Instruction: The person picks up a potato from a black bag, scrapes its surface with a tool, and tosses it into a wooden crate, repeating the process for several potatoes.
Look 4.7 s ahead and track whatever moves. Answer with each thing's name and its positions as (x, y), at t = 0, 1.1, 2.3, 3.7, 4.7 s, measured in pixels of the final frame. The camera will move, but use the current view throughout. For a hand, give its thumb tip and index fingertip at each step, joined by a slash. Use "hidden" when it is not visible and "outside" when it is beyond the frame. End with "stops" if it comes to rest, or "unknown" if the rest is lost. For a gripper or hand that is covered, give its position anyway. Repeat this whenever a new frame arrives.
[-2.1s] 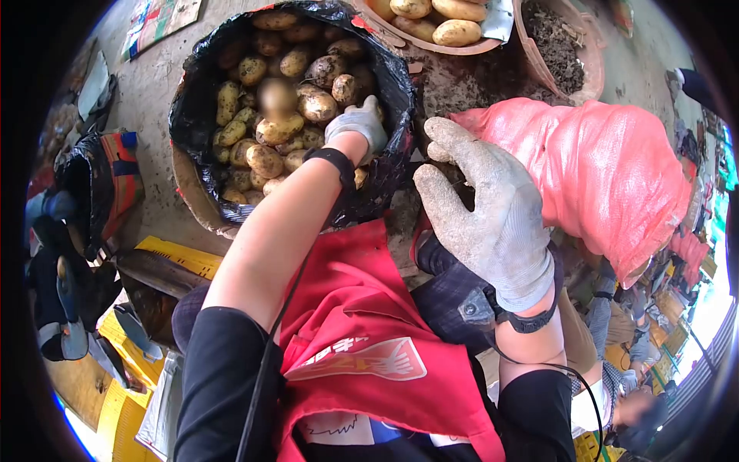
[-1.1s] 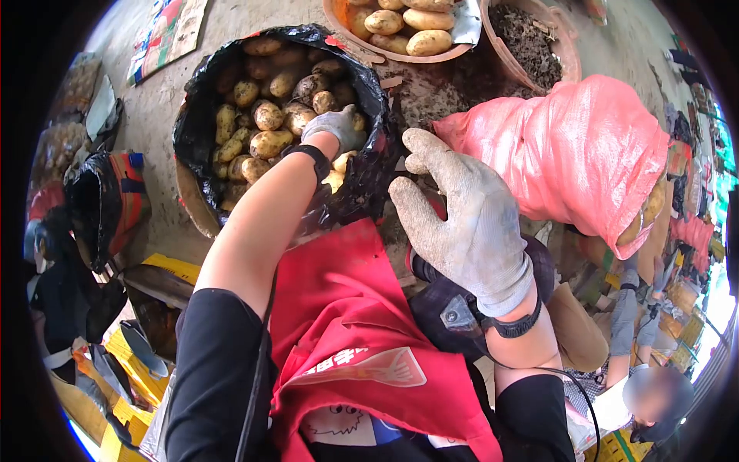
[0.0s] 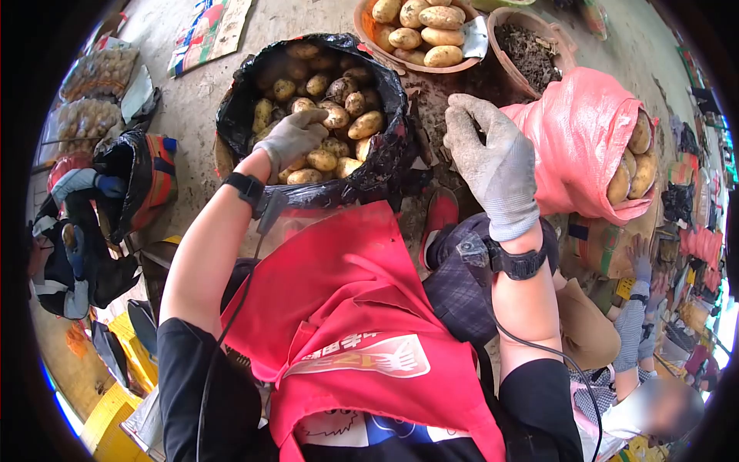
large oblong potato: hidden (363, 109) (333, 166) (190, 185) (158, 392)
left hand: (324, 132)/(326, 121) (352, 130)/(366, 118) (305, 163)/(337, 155) (198, 221)/(198, 173) (170, 393)/(146, 381)
right hand: (454, 119)/(454, 101) (421, 112)/(427, 87) (337, 145)/(345, 129) (406, 182)/(412, 174) (365, 192)/(356, 176)

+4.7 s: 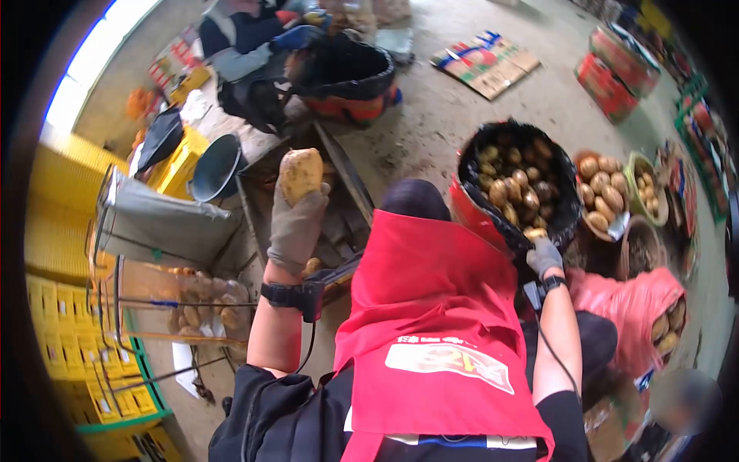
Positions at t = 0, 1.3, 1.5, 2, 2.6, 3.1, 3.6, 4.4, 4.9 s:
left hand: (319, 191)/(299, 158) (494, 113)/(512, 114) (549, 176)/(548, 168) (498, 237)/(501, 229) (497, 237)/(499, 232) (505, 231)/(499, 232) (503, 238)/(498, 229) (492, 267)/(520, 234) (488, 285)/(500, 279)
right hand: (534, 251)/(532, 239) (533, 265)/(531, 257) (533, 268)/(539, 251) (476, 289)/(477, 293) (547, 265)/(545, 273) (547, 252)/(550, 260) (498, 320)/(499, 319) (510, 308)/(510, 301) (531, 289)/(531, 288)

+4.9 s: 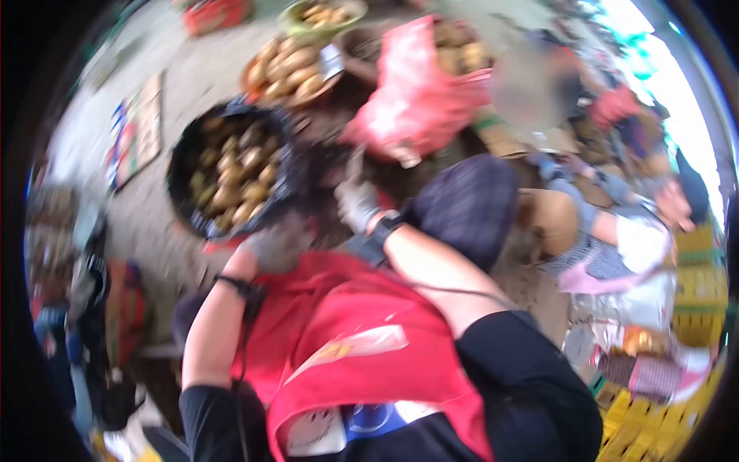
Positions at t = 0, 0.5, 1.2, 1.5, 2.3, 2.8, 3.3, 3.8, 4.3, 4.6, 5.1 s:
wooden-handled knife: (354, 171) (288, 205) (292, 217) (289, 209) (289, 189) (309, 140) (303, 110) (299, 85) (303, 74) (308, 75) (299, 115)
long dirt-speckled potato: (233, 177) (233, 177) (233, 177) (233, 177) (233, 177) (233, 177) (233, 177) (233, 177) (242, 161) (247, 150) (257, 143)
left hand: (298, 261)/(299, 242) (259, 185)/(266, 180) (266, 185)/(271, 180) (264, 181)/(270, 177) (255, 182)/(255, 168) (243, 179)/(245, 170) (293, 231)/(294, 223) (259, 208)/(259, 209) (257, 155)/(263, 141) (250, 146)/(245, 138) (255, 148)/(242, 131)
right hand: (331, 199)/(331, 198) (279, 210)/(285, 208) (294, 194)/(283, 222) (295, 193)/(296, 211) (302, 210)/(301, 208) (329, 160)/(332, 152) (310, 118)/(306, 104) (287, 82)/(284, 91) (295, 77)/(291, 79) (293, 79)/(292, 87) (284, 121)/(280, 131)

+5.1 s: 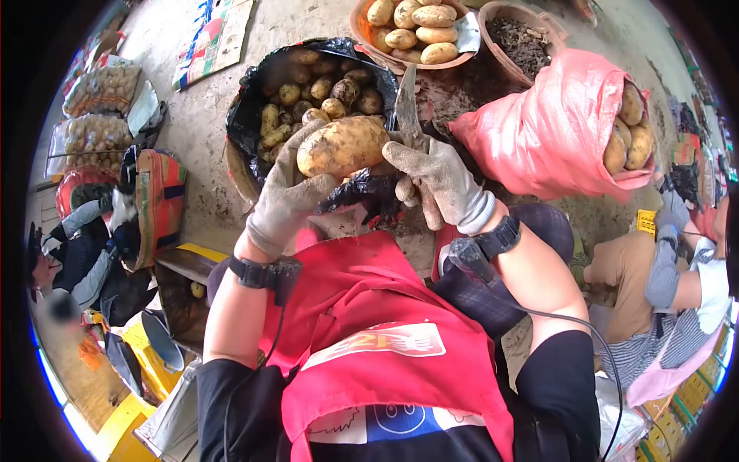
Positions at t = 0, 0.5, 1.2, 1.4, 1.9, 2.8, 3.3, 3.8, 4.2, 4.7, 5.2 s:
wooden-handled knife: (413, 141) (374, 134) (394, 154) (376, 171) (419, 124) (398, 95) (413, 106) (399, 81) (403, 92) (397, 150) (408, 147)
long dirt-speckled potato: (343, 148) (287, 163) outside outside hidden hidden hidden hidden hidden hidden hidden
smooth yellow potato: hidden hidden hidden hidden (320, 125) (320, 125) (324, 123) (337, 134) (333, 131) (360, 227) (202, 324)
small spotted potato: (325, 109) (325, 109) (325, 109) (325, 109) (325, 109) (325, 109) (325, 109) (333, 105) (339, 91) (356, 181) (158, 329)
left hand: (334, 182)/(325, 125) (339, 196)/(314, 137) (159, 457)/(152, 449) outside (125, 306)/(123, 281) (308, 128)/(303, 118) (326, 131)/(310, 107) (346, 110)/(320, 102) (325, 91)/(347, 94) (335, 185)/(357, 159) (151, 342)/(159, 305)
right hand: (388, 150)/(379, 146) (351, 156)/(347, 144) (374, 147)/(369, 146) (356, 165)/(352, 162) (404, 114)/(387, 110) (386, 97)/(377, 102) (399, 108)/(389, 111) (388, 87)/(383, 96) (387, 88)/(387, 103) (382, 190)/(369, 150) (389, 158)/(388, 148)

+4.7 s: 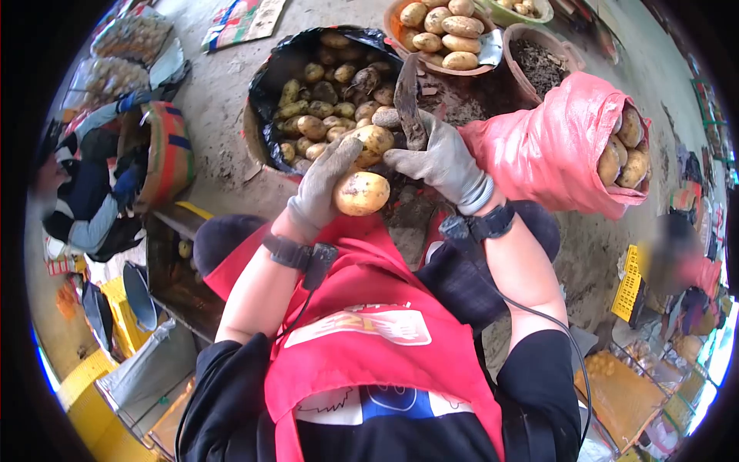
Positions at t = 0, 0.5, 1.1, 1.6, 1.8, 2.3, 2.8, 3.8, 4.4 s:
wooden-handled knife: (411, 121) (419, 125) (392, 141) (434, 129) (437, 113) (413, 88) (417, 106) (416, 104) (403, 117)
smooth yellow potato: (361, 193) (189, 257) hidden hidden hidden hidden hidden hidden hidden
small spotted potato: (368, 144) (149, 240) hidden hidden hidden hidden hidden hidden hidden
plump oval potato: hidden hidden hidden hidden (306, 125) (327, 105) (374, 95) (377, 110) (366, 140)
left hand: (350, 143)/(371, 129) (134, 263)/(153, 224) outside/(141, 452) (127, 237)/(117, 219) (220, 120)/(220, 107) (324, 129)/(327, 114) (362, 129)/(362, 90) (370, 152)/(355, 98) (347, 150)/(350, 116)
right hand: (392, 153)/(386, 118) (401, 131)/(401, 126) (386, 151)/(389, 149) (421, 129)/(416, 121) (426, 113)/(422, 107) (409, 102)/(406, 95) (399, 104)/(384, 102) (396, 122)/(384, 107) (384, 146)/(373, 116)

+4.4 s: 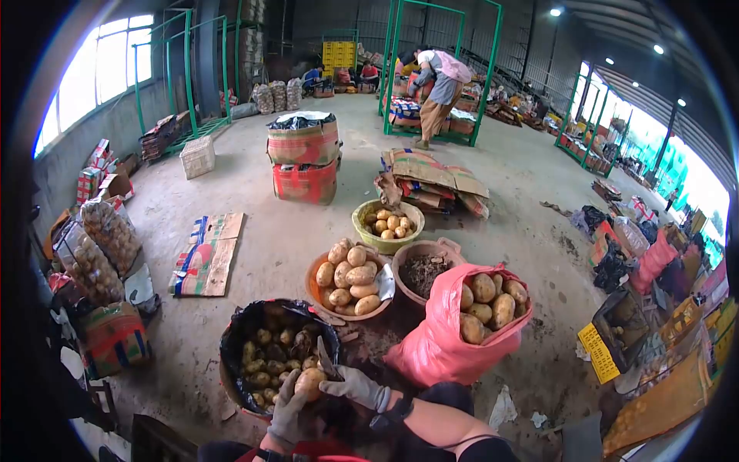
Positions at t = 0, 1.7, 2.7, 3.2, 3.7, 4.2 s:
wooden-handled knife: (329, 367) (324, 405) (322, 384) (324, 386) (336, 373) (330, 368)
plump oval potato: (309, 385) (306, 393) (307, 393) (309, 397) (174, 419) hidden
left hand: (302, 392)/(300, 372) (297, 388)/(313, 377) (297, 387)/(314, 386) (291, 385)/(318, 383) (153, 413)/(155, 401) (167, 439)/(163, 426)
right hand: (322, 386)/(312, 370) (332, 411)/(336, 411) (332, 392)/(335, 392) (333, 391)/(338, 392) (343, 384)/(346, 384) (337, 379)/(340, 380)

